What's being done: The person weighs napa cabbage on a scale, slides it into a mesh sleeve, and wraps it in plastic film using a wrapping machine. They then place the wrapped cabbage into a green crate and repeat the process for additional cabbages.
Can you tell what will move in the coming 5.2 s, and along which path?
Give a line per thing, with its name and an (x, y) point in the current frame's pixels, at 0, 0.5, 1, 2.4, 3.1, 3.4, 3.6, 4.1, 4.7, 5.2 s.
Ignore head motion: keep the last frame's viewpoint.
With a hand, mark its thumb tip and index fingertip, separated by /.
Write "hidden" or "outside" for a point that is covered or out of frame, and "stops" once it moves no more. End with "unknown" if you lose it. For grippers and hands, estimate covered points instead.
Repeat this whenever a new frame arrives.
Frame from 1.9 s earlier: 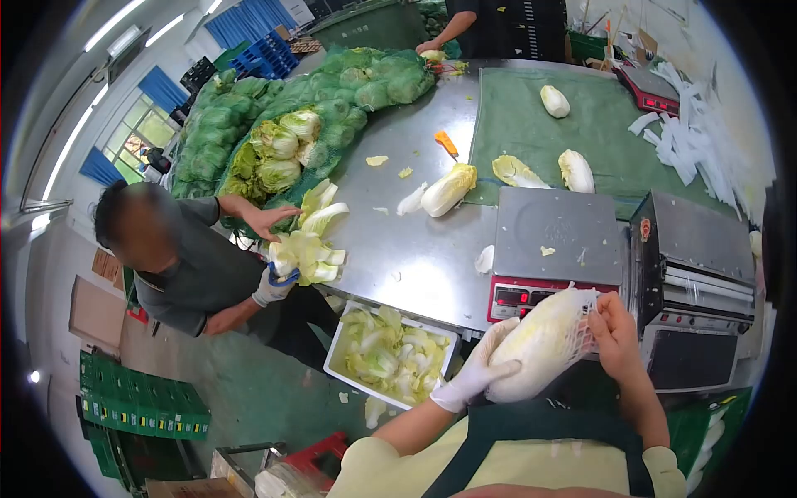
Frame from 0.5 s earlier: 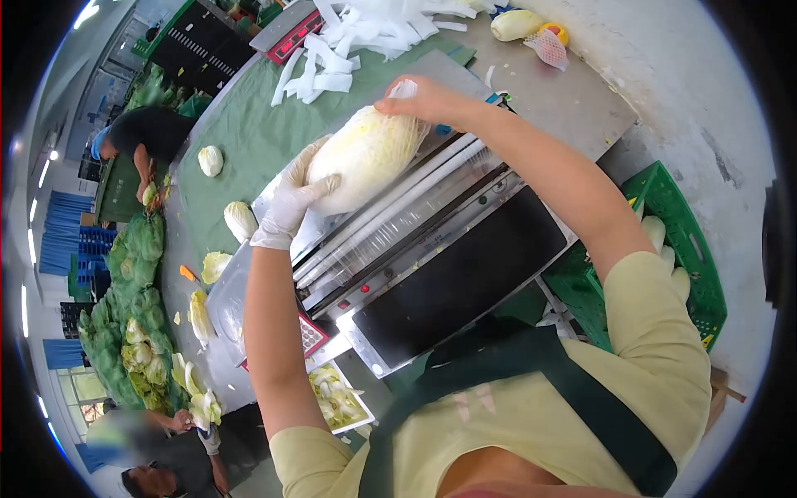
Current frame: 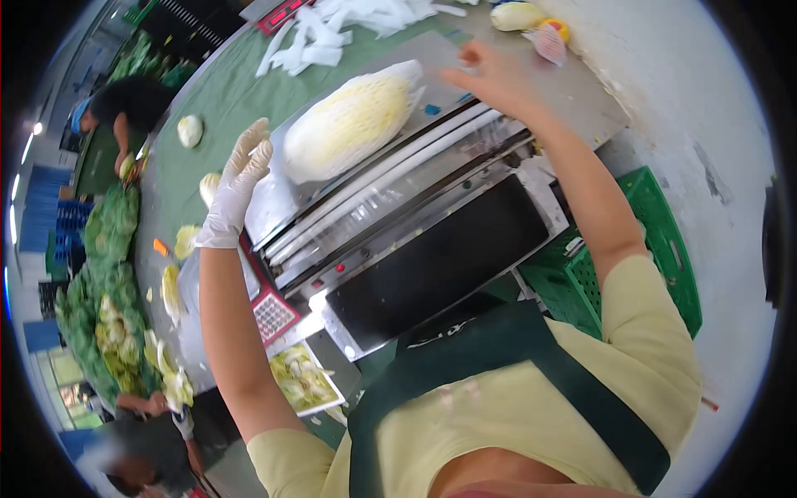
napa cabbage in mesh sleeve: (351, 122) (351, 122) (351, 122) (449, 272) (451, 335) (452, 340) (456, 367) (443, 414) (510, 416) (668, 352)
clear plastic film: (392, 199) (392, 187) (346, 136) (444, 237) (448, 327) (450, 334) (456, 367) (442, 409) (504, 410) (662, 348)
left hand: (269, 144)/(265, 128) (310, 241)/(291, 247) (195, 243)/(204, 229) (386, 314)/(394, 320) (377, 363)/(389, 362) (406, 331)/(417, 331) (409, 348)/(419, 345) (408, 410)/(430, 408) (452, 383)/(454, 357) (641, 383)/(666, 342)
right hand: (446, 74)/(467, 55) (480, 128)/(481, 117) (515, 10)/outside (512, 244)/(512, 243) (525, 269)/(523, 282) (450, 298)/(450, 308) (434, 336)/(434, 342) (439, 384)/(428, 375) (530, 409)/(526, 388) (664, 342)/(650, 325)

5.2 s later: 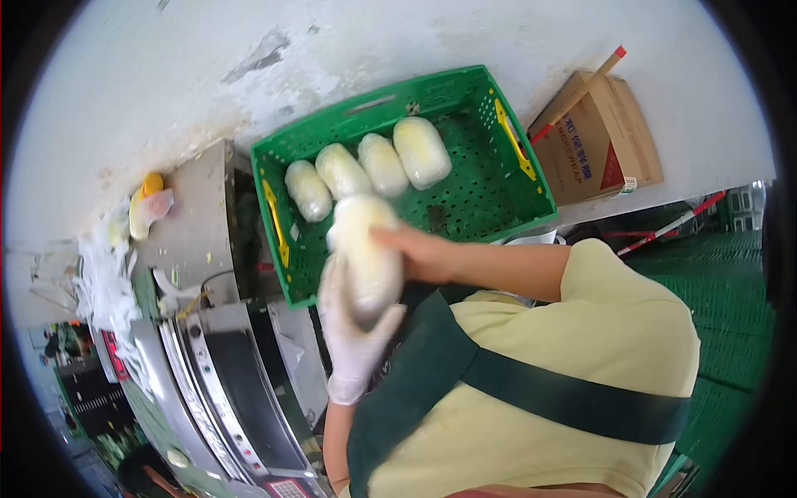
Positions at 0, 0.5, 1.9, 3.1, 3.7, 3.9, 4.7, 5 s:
napa cabbage in mesh sleeve: (367, 253) (463, 130) (231, 451) hidden hidden hidden hidden hidden
clear plastic film: (367, 253) (463, 130) (231, 451) hidden hidden hidden hidden hidden
large napa cabbage: (138, 214) (138, 214) (138, 214) hidden (188, 426) outside hidden hidden
left hand: (397, 309)/(343, 262) (331, 321)/(302, 297) outside unknown
right hand: (375, 234)/(361, 238) (456, 117)/(474, 107) (184, 402)/(188, 397) unknown

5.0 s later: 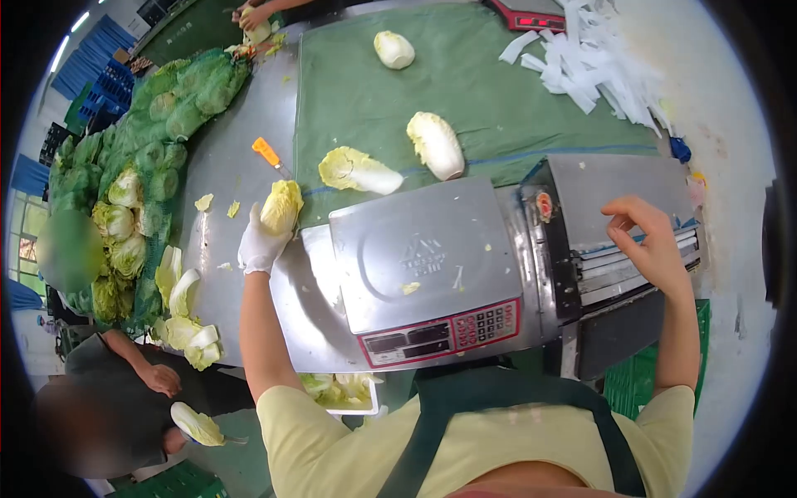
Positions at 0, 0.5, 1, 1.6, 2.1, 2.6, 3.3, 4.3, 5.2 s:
yellow-tipped napa cabbage: (280, 209) (270, 250) (290, 261) (378, 266) (423, 267) (424, 265) (426, 278) stops
pale napa cabbage: (436, 144) (436, 144) (433, 144) (455, 232) (463, 246) (461, 246) (470, 248) stops
white foam mesh sleeve: hidden hidden hidden hidden hidden hidden hidden (614, 77) (580, 453)
left hand: (290, 234)/(258, 208) (244, 255)/(282, 229) (274, 266)/(294, 248) (382, 277)/(362, 245) (400, 297)/(395, 259) (418, 272)/(398, 246) (377, 288)/(358, 275) (376, 379)/(353, 367) (553, 442)/(569, 424)
right hand: (616, 232)/(613, 214) (466, 226)/(456, 204) (424, 154)/(437, 116) (451, 244)/(460, 183) (461, 263)/(477, 210) (460, 270)/(477, 222) (686, 170)/(684, 158) (644, 75)/(639, 72) (586, 448)/(582, 439)

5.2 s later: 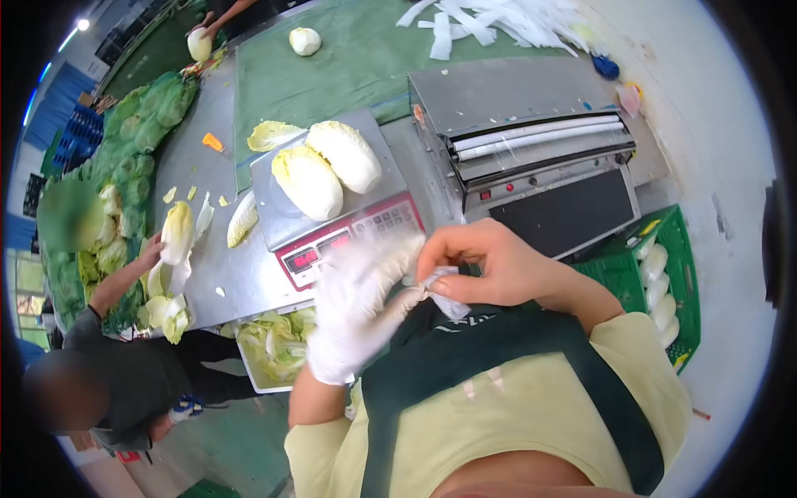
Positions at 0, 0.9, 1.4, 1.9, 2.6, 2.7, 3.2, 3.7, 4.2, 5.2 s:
white foam mesh sleeve: (445, 291) (442, 292) (412, 307) (437, 262) (451, 300) (471, 308) (499, 286) (480, 310) (529, 298) (417, 285)
left hand: (409, 283)/(394, 235) (442, 291)/(434, 282) (405, 306)/(390, 302) (376, 309)/(369, 302) (409, 265)/(388, 238) (427, 263)/(417, 245) (418, 261)/(434, 237) (405, 288)/(412, 264) (497, 309)/(475, 271) (364, 298)/(378, 256)
right hand: (443, 277)/(430, 263) (470, 271)/(461, 270) (501, 226)/(488, 230) (494, 212)/(480, 222) (487, 259)/(468, 256) (478, 247)/(454, 221) (488, 187)/(476, 215) (500, 251)/(478, 254) (520, 268)/(491, 249) (455, 258)/(428, 241)

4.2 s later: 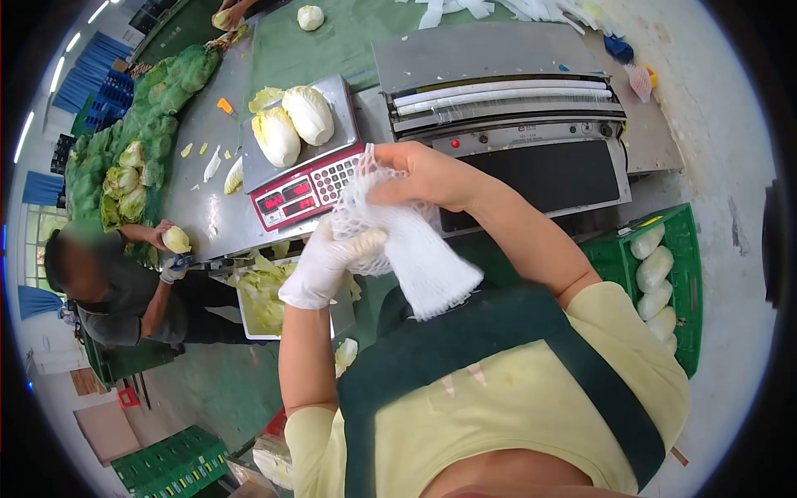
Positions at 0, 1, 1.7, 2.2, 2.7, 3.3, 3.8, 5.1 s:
yellow-tipped napa cabbage: (275, 136) (275, 136) (275, 136) (269, 130) (276, 143) (271, 148) (260, 158) (249, 150)
pale napa cabbage: (308, 115) (308, 115) (308, 115) (302, 117) (304, 108) (302, 124) (299, 153) (296, 136)
white foam mesh sleeve: (405, 237) (319, 216) (298, 146) (275, 131) (283, 137) (277, 147) (267, 145) (266, 129)
left hand: (356, 236)/(362, 206) (272, 221)/(302, 192) (266, 157)/(254, 147) (234, 134)/(245, 132) (255, 144)/(250, 130) (252, 144)/(249, 126) (243, 148)/(254, 143) unknown
right hand: (374, 195)/(359, 179) (347, 193)/(335, 179) (328, 113)/(328, 107) (300, 98)/(301, 101) (305, 116)/(316, 99) (293, 126)/(298, 96) (286, 122)/(298, 108) (289, 97)/(298, 102)

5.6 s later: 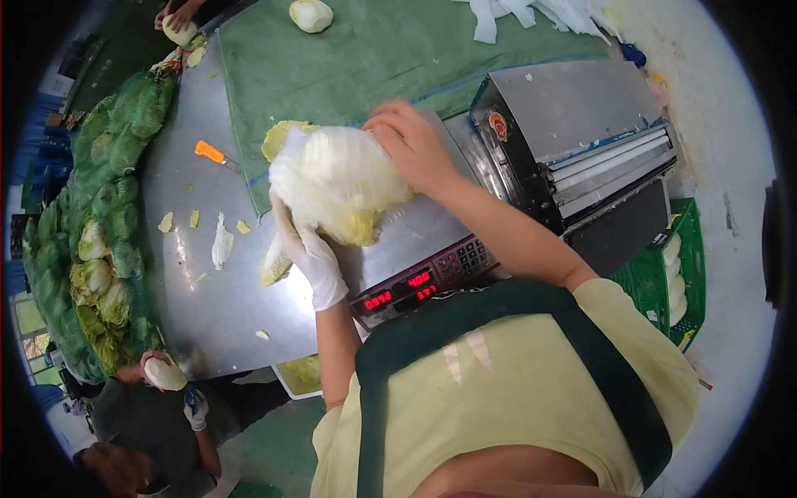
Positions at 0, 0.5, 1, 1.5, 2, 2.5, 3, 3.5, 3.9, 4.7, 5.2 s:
yellow-tipped napa cabbage: (321, 193) (367, 208) (361, 205) (358, 210) (347, 203) (339, 201) (335, 203) (333, 201) (342, 219) (334, 222) (336, 228)
pale napa cabbage: (364, 168) (422, 192) (422, 189) (423, 199) (420, 201) (408, 209) (401, 210) (395, 197) (396, 195) (388, 197) (387, 200)
white foam mesh sleeve: (334, 174) (373, 179) (376, 181) (384, 191) (374, 176) (375, 175) (371, 179) (368, 175) (362, 189) (348, 190) (353, 206)
left hand: (303, 212)/(277, 195) (363, 209)/(344, 195) (388, 223)/(382, 225) (390, 229)/(386, 227) (386, 211)/(368, 183) (434, 268)/(400, 203) (429, 278)/(390, 209) (420, 242)/(378, 204) (365, 258)/(307, 234) (333, 244)/(328, 240) (370, 278)/(344, 264)
right hand: (382, 127)/(378, 126) (410, 189)/(403, 142) (417, 147)/(405, 125) (428, 193)/(428, 167) (398, 149)/(386, 146) (421, 146)/(414, 149) (416, 158)/(414, 156) (419, 167)/(418, 153) (423, 229)/(428, 168) (376, 222)/(374, 205) (401, 252)/(395, 196)

